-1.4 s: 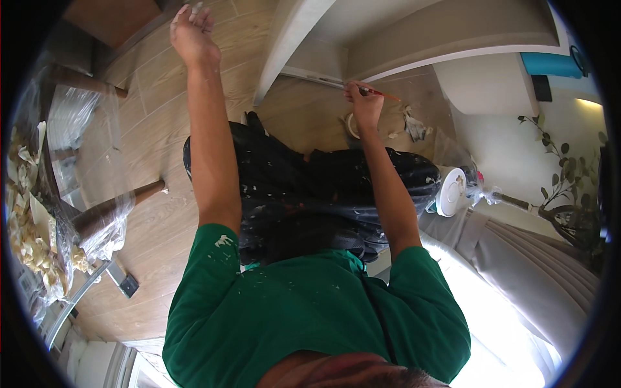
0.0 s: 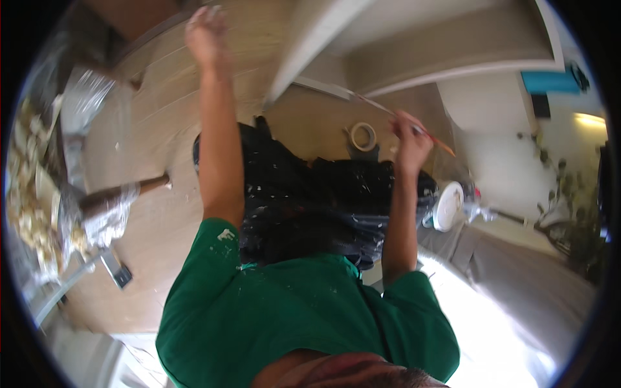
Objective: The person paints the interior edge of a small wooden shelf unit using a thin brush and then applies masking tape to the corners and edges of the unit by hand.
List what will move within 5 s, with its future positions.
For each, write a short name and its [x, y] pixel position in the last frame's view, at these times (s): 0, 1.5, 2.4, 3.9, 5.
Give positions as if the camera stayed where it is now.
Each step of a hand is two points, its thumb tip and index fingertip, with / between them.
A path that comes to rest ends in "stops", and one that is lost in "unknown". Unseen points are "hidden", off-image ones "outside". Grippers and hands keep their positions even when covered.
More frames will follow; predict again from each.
thin paintbrush with red-orange handle: [406, 121] [39, 114] [403, 96] [362, 77] [359, 76]
left hand: [202, 13]/[205, 8] [270, 35]/[271, 33] [227, 32]/[231, 27] [217, 32]/[222, 27] [216, 32]/[221, 26]
right hand: [403, 116]/[399, 114] [39, 127]/[35, 118] [390, 97]/[390, 93] [354, 84]/[357, 80] [350, 83]/[356, 83]

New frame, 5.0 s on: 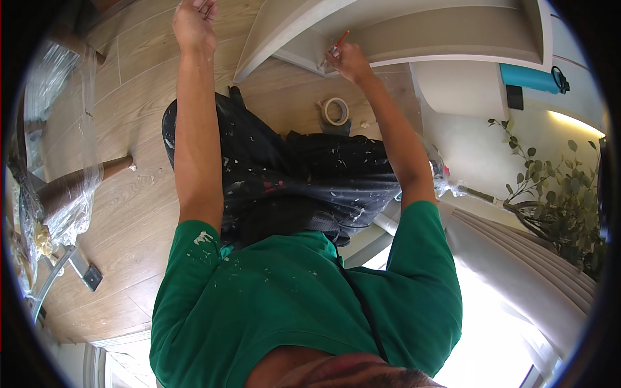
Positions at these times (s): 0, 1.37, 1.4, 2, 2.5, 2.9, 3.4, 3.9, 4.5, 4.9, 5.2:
thin paintbrush with red-orange handle: [335, 49] [341, 51] [341, 51] [344, 57] [338, 52] [335, 49] [365, 73] [317, 169] hidden hidden hidden
left hand: outside outside outside outside outside outside outside [243, 151]/[269, 123] unknown
right hand: [326, 55]/[331, 56] [334, 54]/[334, 53] [333, 54]/[334, 53] [336, 59]/[337, 59] [329, 59]/[332, 57] [326, 54]/[325, 54] [360, 72]/[359, 70] [319, 187]/[323, 182] [309, 121]/[305, 108] stops

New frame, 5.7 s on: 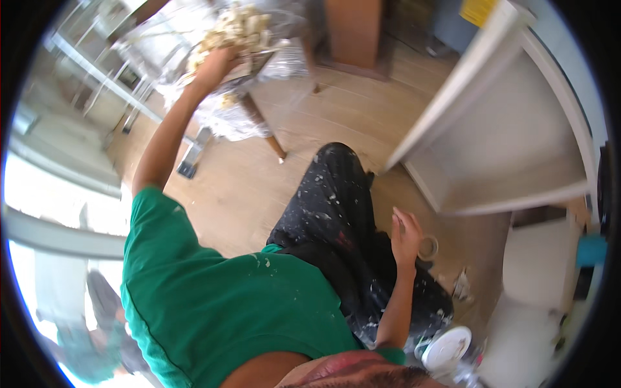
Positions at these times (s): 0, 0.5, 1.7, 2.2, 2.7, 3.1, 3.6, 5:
short strip of masking tape: [419, 186] [419, 186] [419, 186] [419, 186] [419, 186] [421, 185] [423, 185] [433, 204]
left hand: [242, 61]/[243, 48] [236, 62]/[241, 50] [342, 149]/[343, 143] [343, 149]/[345, 142] [341, 149]/[343, 144] [341, 148]/[343, 143] [340, 148]/[343, 144] [345, 149]/[348, 143]
right hand: [396, 217]/[397, 209] [398, 217]/[399, 209] [410, 169]/[411, 167] [410, 168]/[410, 167] [409, 168]/[409, 167] [410, 167]/[411, 164] [409, 168]/[409, 166] [453, 223]/[451, 223]

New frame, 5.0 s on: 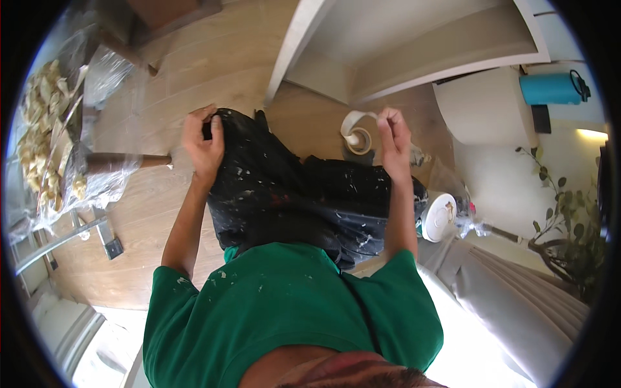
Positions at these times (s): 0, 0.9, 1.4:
right hand: [382, 121]/[379, 121] [333, 146]/[326, 137] [357, 163]/[354, 156]

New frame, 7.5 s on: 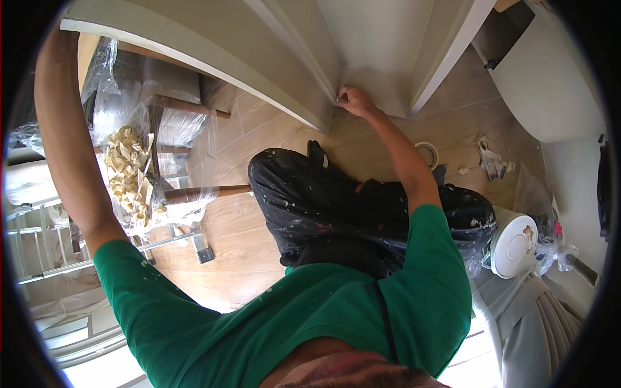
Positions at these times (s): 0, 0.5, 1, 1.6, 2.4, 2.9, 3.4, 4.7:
long strip of masking tape: [309, 60] [314, 63] [368, 85] hidden [438, 293] [426, 240] [469, 240] [466, 241]
right hand: [338, 102]/[341, 98] [341, 100]/[343, 99] [423, 106]/[407, 105] unknown

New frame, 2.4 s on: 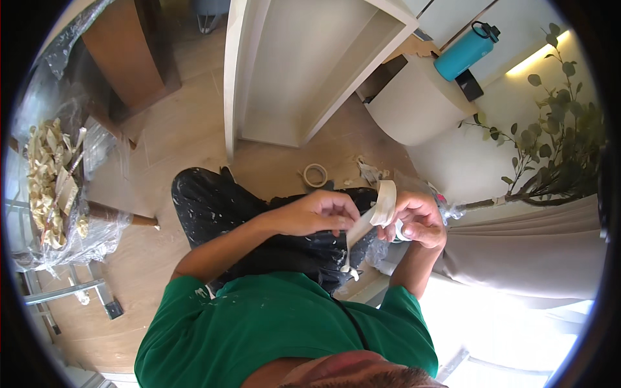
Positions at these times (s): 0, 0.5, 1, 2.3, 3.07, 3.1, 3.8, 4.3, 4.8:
long strip of masking tape: [383, 206] [348, 207] [372, 220] [369, 224] stops
left hand: [349, 220]/[357, 216] [339, 196]/[347, 190] [293, 141]/[296, 135] [299, 145]/[298, 144] stops
right hand: [407, 231]/[395, 225] [324, 217]/[327, 201] [376, 224]/[376, 229] [369, 228]/[370, 232] stops

